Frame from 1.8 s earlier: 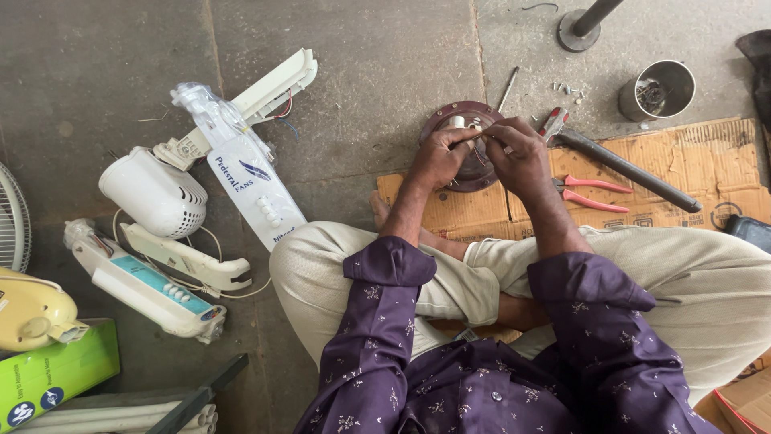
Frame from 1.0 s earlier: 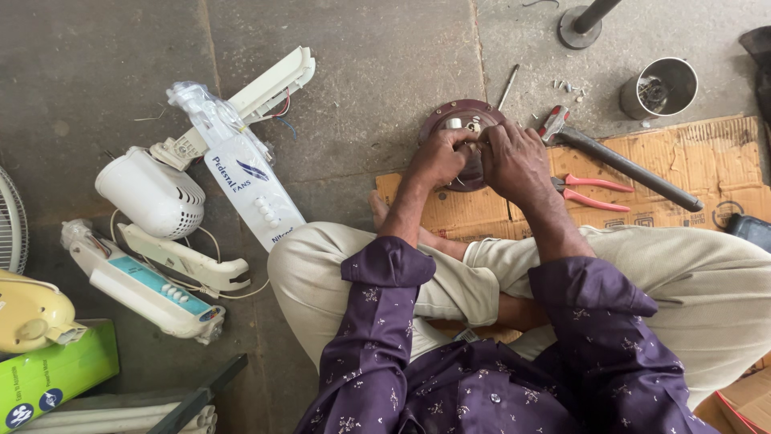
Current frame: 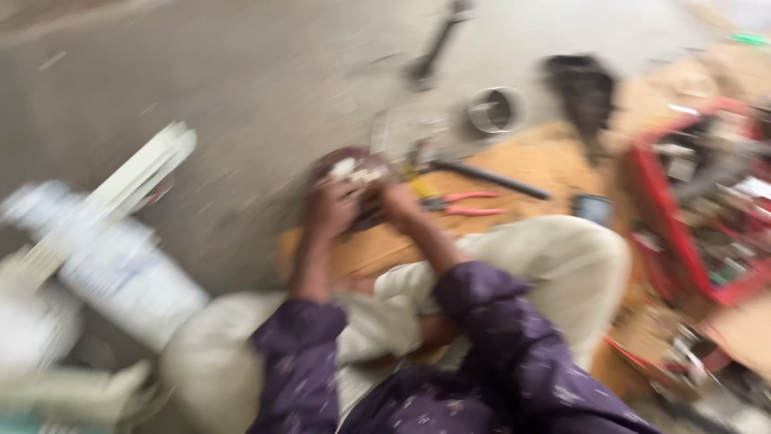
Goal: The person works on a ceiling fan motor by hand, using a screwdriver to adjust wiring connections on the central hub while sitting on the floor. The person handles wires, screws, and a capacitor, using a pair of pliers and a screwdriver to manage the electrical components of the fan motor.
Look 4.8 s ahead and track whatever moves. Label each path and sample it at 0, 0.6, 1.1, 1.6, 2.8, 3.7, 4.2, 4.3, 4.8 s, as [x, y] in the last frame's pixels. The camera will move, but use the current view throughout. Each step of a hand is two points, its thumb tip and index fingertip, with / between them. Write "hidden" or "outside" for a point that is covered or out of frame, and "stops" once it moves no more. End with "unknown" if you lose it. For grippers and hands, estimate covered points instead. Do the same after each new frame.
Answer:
yellow-handled screwdriver: [420, 187] [420, 187] [420, 187] [420, 187] [420, 187] [420, 187] [431, 172] [425, 184] [410, 197]
maroon ceiling fan motor with capacitor and wires: [354, 186] [351, 181] [349, 187] [375, 188] stops
left hand: [358, 191]/[361, 184] [354, 184]/[354, 175] [355, 186]/[355, 176] [380, 192]/[379, 184] [383, 190]/[384, 180] [375, 194]/[371, 195] stops
right hand: [375, 187]/[365, 197] [356, 170]/[360, 175] [358, 187]/[352, 172] [386, 175]/[386, 194] [391, 187]/[389, 179] [431, 177]/[431, 168] [425, 175]/[422, 169] [423, 181]/[416, 174] [407, 204]/[398, 191]

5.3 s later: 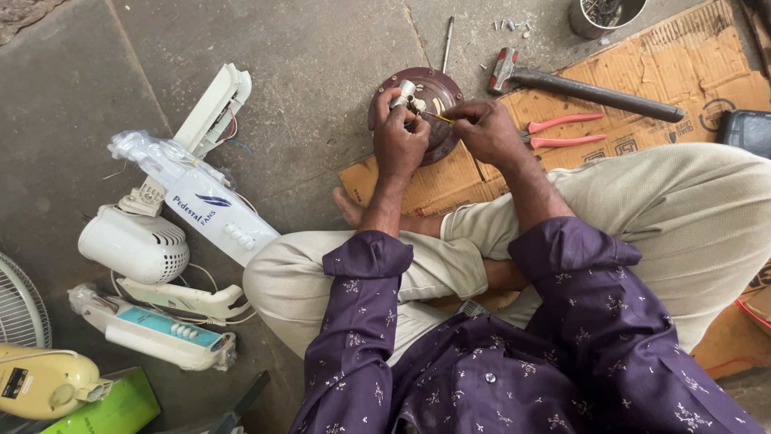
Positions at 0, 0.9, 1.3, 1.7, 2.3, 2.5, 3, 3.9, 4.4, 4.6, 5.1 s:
left hand: [416, 120]/[412, 121] [414, 120]/[411, 122] [413, 120]/[410, 120] [415, 120]/[412, 120] [412, 113]/[413, 113] [412, 114]/[413, 117] [417, 113]/[414, 119] [417, 114]/[414, 121] [416, 114]/[413, 121] [416, 113]/[413, 119] [403, 111]/[401, 115]
right hand: [460, 124]/[447, 114] [456, 128]/[447, 117] [455, 127]/[446, 115] [455, 129]/[445, 114] [453, 126]/[441, 114] [446, 132]/[446, 117] [439, 133]/[447, 117] [441, 131]/[446, 122] [443, 126]/[445, 123] [438, 132]/[443, 121] [428, 127]/[428, 127]

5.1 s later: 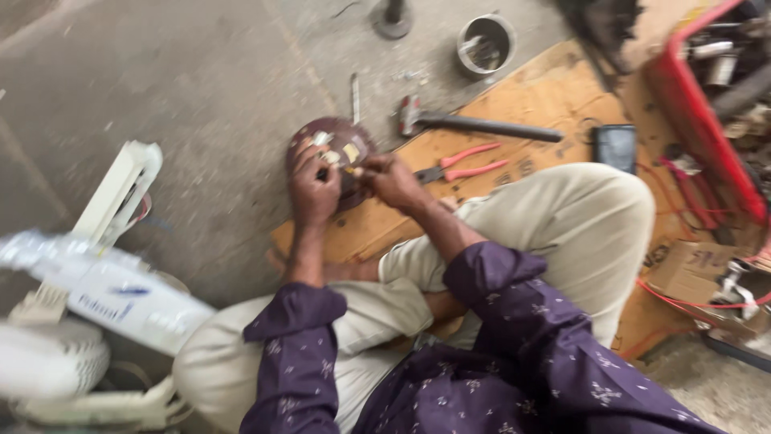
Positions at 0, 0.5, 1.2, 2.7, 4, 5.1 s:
yellow-handled screwdriver: [359, 172] [344, 175] [345, 172] [371, 164] [366, 162] [424, 148]
maroon ceiling fan motor with capacitor and wires: [331, 162] [321, 163] [316, 160] [343, 158] stops
left hand: [330, 162]/[328, 166] [317, 166]/[314, 168] [313, 163]/[310, 166] [343, 162]/[339, 164] [340, 165]/[336, 167] [322, 164]/[319, 157]
right hand: [356, 173]/[356, 173] [337, 177]/[337, 182] [334, 181]/[332, 176] [371, 174]/[362, 162] [371, 178]/[359, 169] [364, 163]/[361, 157]

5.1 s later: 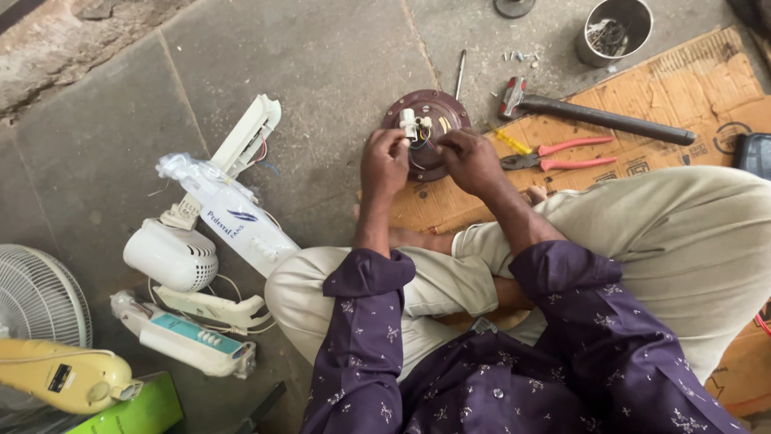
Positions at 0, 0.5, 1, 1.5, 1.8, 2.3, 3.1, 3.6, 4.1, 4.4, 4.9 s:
left hand: [401, 141]/[400, 134] [419, 172]/[424, 161] [416, 164]/[413, 161] [414, 151]/[412, 139] [416, 153]/[413, 141] [423, 151]/[417, 143] [421, 154]/[419, 148] [419, 156]/[421, 149] [421, 155]/[423, 142] [417, 148]/[415, 142] [422, 154]/[415, 144]

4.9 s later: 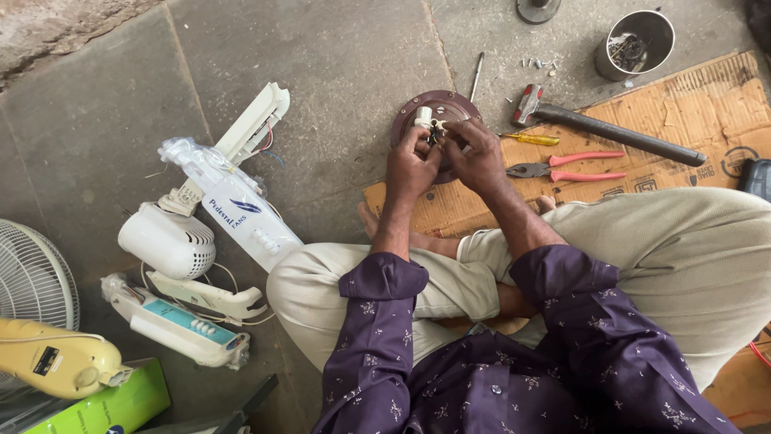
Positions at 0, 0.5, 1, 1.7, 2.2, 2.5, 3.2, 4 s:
red-handled pliers: [563, 168] [563, 168] [563, 168] [551, 170] [511, 147] [471, 160] [472, 163] [462, 161]
left hand: [437, 145]/[431, 135] [435, 143]/[437, 133] [436, 145]/[438, 135] [435, 139]/[438, 136] [443, 141]/[448, 137] [443, 143]/[448, 138] [442, 145]/[448, 142] [443, 144]/[450, 145]
right hand: [448, 141]/[447, 129] [446, 148]/[443, 140] [447, 145]/[441, 137] [562, 182]/[568, 172] [514, 181]/[522, 175] [484, 192]/[479, 183] [476, 180]/[487, 188] [469, 184]/[477, 159]

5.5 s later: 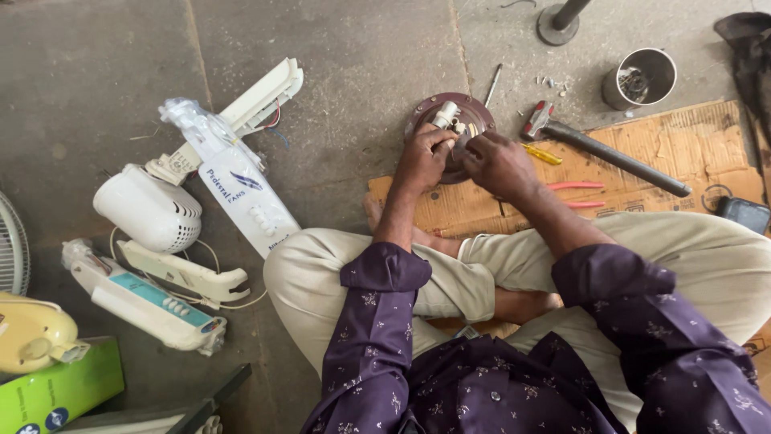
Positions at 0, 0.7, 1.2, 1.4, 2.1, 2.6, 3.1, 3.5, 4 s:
right hand: [461, 158]/[466, 151] [465, 148]/[463, 140] [468, 150]/[465, 148] [486, 141]/[481, 131] [478, 147]/[478, 137] [475, 128]/[479, 148] [457, 124]/[458, 144] [447, 122]/[455, 137] [448, 122]/[455, 133]

